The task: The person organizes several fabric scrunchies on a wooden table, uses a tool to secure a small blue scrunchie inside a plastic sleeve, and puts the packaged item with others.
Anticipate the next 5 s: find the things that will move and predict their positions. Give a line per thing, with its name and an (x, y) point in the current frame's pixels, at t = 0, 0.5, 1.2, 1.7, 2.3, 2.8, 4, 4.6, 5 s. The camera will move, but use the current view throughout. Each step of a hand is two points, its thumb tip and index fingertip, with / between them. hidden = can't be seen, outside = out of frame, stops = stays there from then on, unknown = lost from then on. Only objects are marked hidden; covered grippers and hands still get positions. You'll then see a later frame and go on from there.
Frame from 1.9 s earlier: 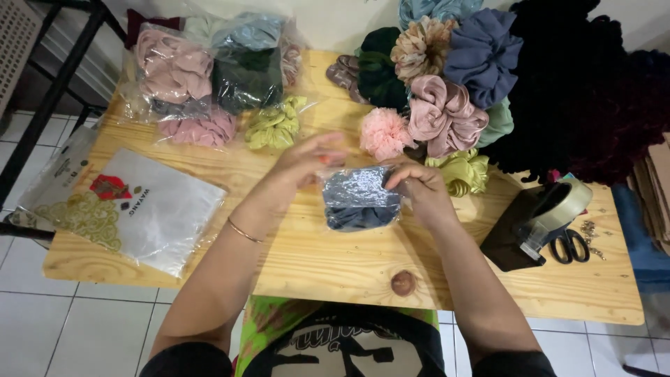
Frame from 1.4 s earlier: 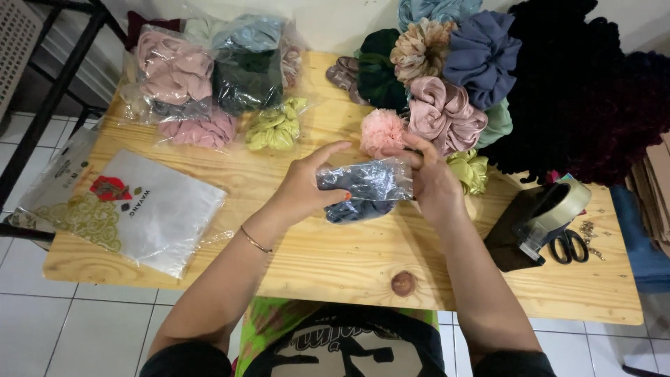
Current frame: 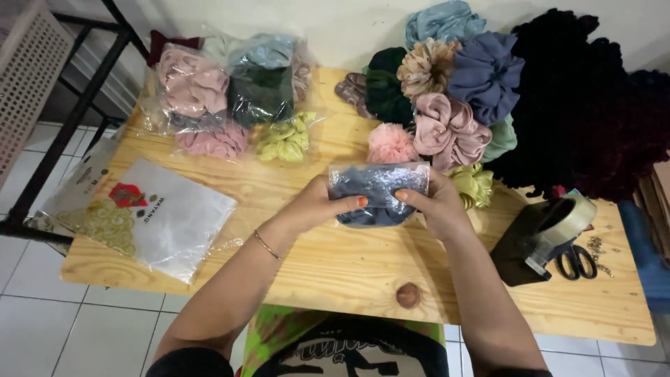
blue scrunchie in clear sleeve: (377, 195) (359, 176) (362, 178) (362, 180) (365, 182) (364, 182) (363, 181) (368, 178) (374, 179)
left hand: (365, 202)/(367, 186) (353, 179)/(350, 170) (354, 183)/(335, 192) (354, 185)/(330, 194) (355, 187)/(352, 186) (359, 187)/(353, 185) (352, 190)/(347, 189) (356, 189)/(351, 182) (367, 194)/(363, 170)
right hand: (393, 197)/(400, 175) (409, 192)/(410, 173) (569, 270)/(548, 266) (545, 260)/(534, 261) (547, 264)/(541, 272) (524, 270)/(515, 279) (508, 277)/(515, 281) (421, 254)/(422, 248) (383, 207)/(380, 214)

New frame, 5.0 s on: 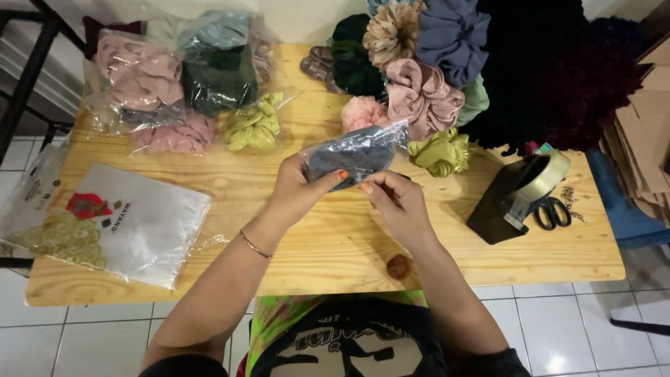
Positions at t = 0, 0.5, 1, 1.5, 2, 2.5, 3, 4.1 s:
blue scrunchie in clear sleeve: (353, 156) (364, 161) (366, 166) (347, 153) (368, 178) (349, 155) (231, 76) (170, 45)
left hand: (347, 172)/(340, 148) (357, 185)/(351, 151) (354, 188)/(353, 162) (329, 158)/(326, 150) (352, 195)/(350, 158) (346, 168)/(340, 146) (207, 83)/(164, 57) (128, 23)/(113, 12)
right hand: (365, 184)/(363, 191) (367, 176)/(369, 189) (368, 176)/(371, 185) (399, 165)/(418, 135) (378, 184)/(388, 168) (340, 202)/(333, 189) (360, 199)/(356, 184) (344, 213)/(336, 202)

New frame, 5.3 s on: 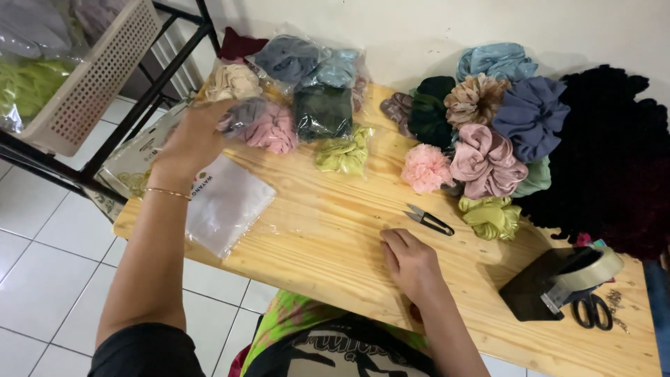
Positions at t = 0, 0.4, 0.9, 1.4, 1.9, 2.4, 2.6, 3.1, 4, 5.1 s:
bagged dusty pink scrunchie: hidden (197, 113) (218, 74) (253, 99) (263, 102) (279, 116) (282, 119) (278, 117) stops
bagged yellow-green scrunchie: (343, 151) (343, 151) (343, 151) (343, 151) (360, 155) (368, 151) (355, 119) (301, 60) (307, 76) (307, 76)
printed pack of plastic sleeves: (218, 202) (218, 202) (218, 202) (218, 202) (218, 202) (218, 202) (218, 202) (218, 202) (218, 202) (221, 186)
left hand: (224, 140)/(246, 106) (244, 146)/(253, 111) (236, 84)/(258, 98) (279, 104)/(279, 81) (287, 117)/(273, 79) (291, 103)/(282, 68) (295, 108)/(288, 76) (275, 92)/(283, 60) (274, 91)/(256, 53) (273, 240)/(269, 195)
right hand: (383, 243)/(379, 236) (383, 242)/(379, 235) (385, 242)/(380, 234) (382, 231)/(383, 216) (366, 184)/(363, 157) (370, 160)/(363, 152) (371, 133)/(364, 122) (293, 101)/(301, 63) (381, 131)/(391, 102) (425, 225)/(425, 213)

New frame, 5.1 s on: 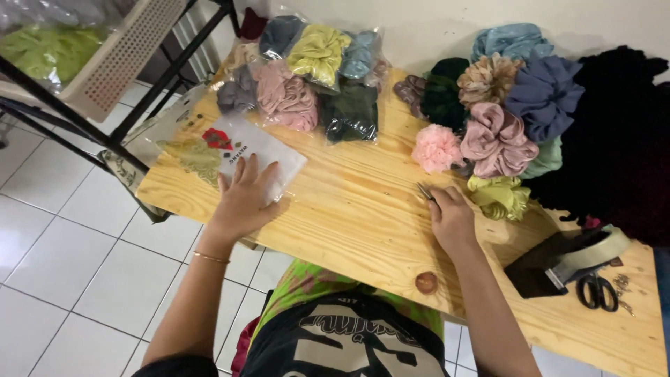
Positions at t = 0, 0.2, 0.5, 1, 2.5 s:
empty clear plastic sleeve: (314, 183) (314, 183) (314, 183) (313, 180) (253, 160)
left hand: (280, 208)/(278, 166) (274, 195)/(273, 161) (280, 179)/(276, 155) (273, 176)/(265, 155) (253, 166)/(232, 132)
right hand: (429, 203)/(429, 191) (430, 205)/(430, 194) (356, 224)/(352, 195) (344, 194)/(336, 182) (332, 185)/(327, 175)

